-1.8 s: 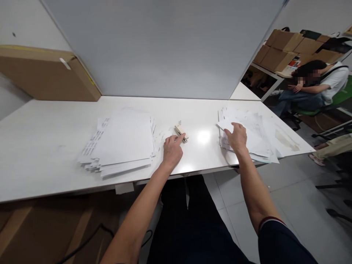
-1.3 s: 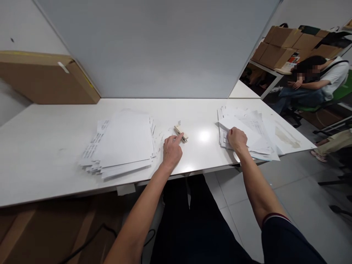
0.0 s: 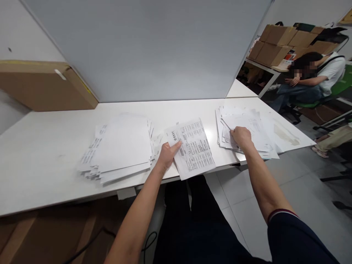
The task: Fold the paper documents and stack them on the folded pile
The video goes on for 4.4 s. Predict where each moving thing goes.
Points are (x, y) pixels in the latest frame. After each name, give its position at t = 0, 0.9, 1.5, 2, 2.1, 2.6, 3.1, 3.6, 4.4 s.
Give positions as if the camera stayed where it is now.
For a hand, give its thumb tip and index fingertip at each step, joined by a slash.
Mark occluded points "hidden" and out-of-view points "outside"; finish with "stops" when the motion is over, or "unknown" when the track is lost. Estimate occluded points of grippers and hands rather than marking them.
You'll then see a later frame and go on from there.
densely printed form sheet: (191, 148) (181, 168) hidden hidden hidden hidden hidden hidden hidden
paper document with rectangular border: (243, 128) (193, 146) (189, 144) (195, 132) (194, 132) (200, 125) (198, 147) (210, 157) (209, 155)
left hand: (182, 142)/(183, 137) (176, 137)/(182, 140) (176, 139)/(180, 138) (177, 140)/(178, 144) (177, 140)/(176, 147) (169, 140)/(170, 132) (184, 150)/(187, 145) (175, 150)/(184, 135) (175, 150)/(184, 136)
right hand: (232, 131)/(234, 133) (210, 137)/(212, 144) (203, 143)/(200, 142) (204, 140)/(202, 133) (204, 140)/(202, 133) (218, 129)/(215, 129) (215, 143)/(218, 147) (217, 152)/(215, 154) (217, 151)/(215, 153)

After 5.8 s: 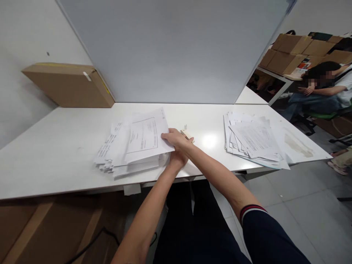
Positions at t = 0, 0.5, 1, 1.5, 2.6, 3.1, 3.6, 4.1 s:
paper document with rectangular border: (146, 136) (138, 142) stops
printed text sheet: (255, 138) (255, 138) (250, 135) (218, 130) (202, 136) hidden hidden hidden
paper document with printed table: hidden hidden hidden hidden hidden (199, 137) (199, 144) (207, 136)
left hand: (191, 147)/(191, 139) (183, 150)/(192, 139) (183, 150)/(191, 138) (191, 143)/(189, 135) (182, 138)/(180, 142) (182, 139)/(183, 143) (183, 140)/(182, 146) (189, 144)/(188, 141)
right hand: (160, 135)/(160, 136) (220, 130)/(220, 129) (244, 136)/(243, 137) (234, 132)/(235, 135) unknown

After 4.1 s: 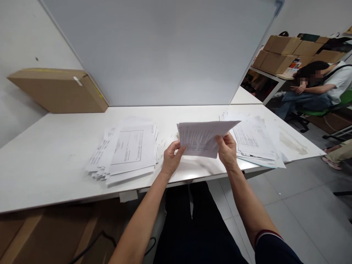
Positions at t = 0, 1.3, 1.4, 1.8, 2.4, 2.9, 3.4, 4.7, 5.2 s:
paper document with printed table: (202, 138) (200, 133) (201, 136) (195, 147) (197, 147) (198, 148) (218, 158) (211, 158) (155, 143)
left hand: (185, 147)/(184, 143) (183, 146)/(178, 137) (183, 147)/(173, 134) (185, 147)/(186, 145) (185, 147)/(187, 145) (187, 149)/(188, 146) (178, 145)/(178, 140) (177, 152)/(186, 142) unknown
right hand: (218, 136)/(217, 135) (214, 132)/(215, 135) (215, 134)/(218, 138) (201, 144)/(203, 144) (205, 142)/(210, 145) (207, 143)/(209, 146) (220, 151)/(220, 153) (217, 150)/(218, 151) (171, 135)/(169, 137)

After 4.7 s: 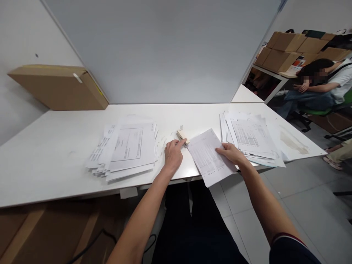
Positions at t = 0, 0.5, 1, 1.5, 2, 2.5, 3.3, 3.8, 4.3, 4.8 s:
paper document with printed table: (211, 156) (153, 142) (131, 145) stops
faintly printed paper sheet: (251, 136) (251, 136) (251, 136) (252, 135) (230, 124) (194, 138) (184, 144) (187, 146) hidden hidden
paper document with text and round logo: hidden hidden hidden hidden hidden hidden (209, 149) (247, 123) (190, 147) (195, 140)
right hand: (217, 148)/(218, 150) (170, 133)/(168, 135) (165, 134)/(166, 129) (238, 137)/(243, 140) (239, 129)/(236, 131) (216, 142)/(220, 148) (219, 145)/(219, 155) (250, 135)/(249, 137) (205, 145)/(206, 148) (207, 141)/(204, 138)

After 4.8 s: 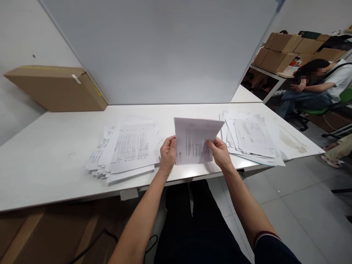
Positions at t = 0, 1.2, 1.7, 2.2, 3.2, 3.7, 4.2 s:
paper document with text and round logo: (195, 140) (198, 144) (199, 146) (206, 139) (210, 157) (155, 141) (137, 145)
left hand: (176, 140)/(178, 139) (182, 148)/(182, 137) (184, 149)/(184, 140) (177, 149)/(179, 139) (177, 152)/(186, 142) unknown
right hand: (208, 141)/(204, 138) (216, 141)/(217, 146) (216, 142)/(217, 147) (222, 140)/(222, 143) (216, 155)/(217, 156) (170, 137)/(167, 139) (170, 133)/(171, 132)

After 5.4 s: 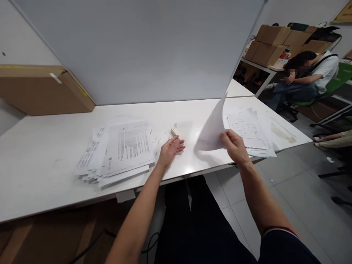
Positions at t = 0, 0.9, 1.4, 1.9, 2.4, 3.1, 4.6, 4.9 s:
lightly printed form sheet: (214, 128) (184, 146) (182, 164) hidden hidden hidden hidden hidden
creased white paper document: (246, 131) (239, 127) (190, 138) (185, 145) (190, 125) (184, 133) (189, 141) (194, 143)
left hand: (177, 140)/(180, 137) (177, 142)/(177, 139) (170, 137)/(174, 137) (174, 139)/(175, 138) (172, 140)/(173, 136) (170, 140)/(170, 140) (181, 146)/(180, 146) (179, 144)/(178, 144)
right hand: (222, 134)/(221, 139) (235, 128)/(236, 128) (205, 141)/(206, 146) (201, 143)/(203, 145) (202, 136)/(200, 133) (195, 141)/(193, 137) (207, 136)/(207, 139) (208, 134)/(209, 137)

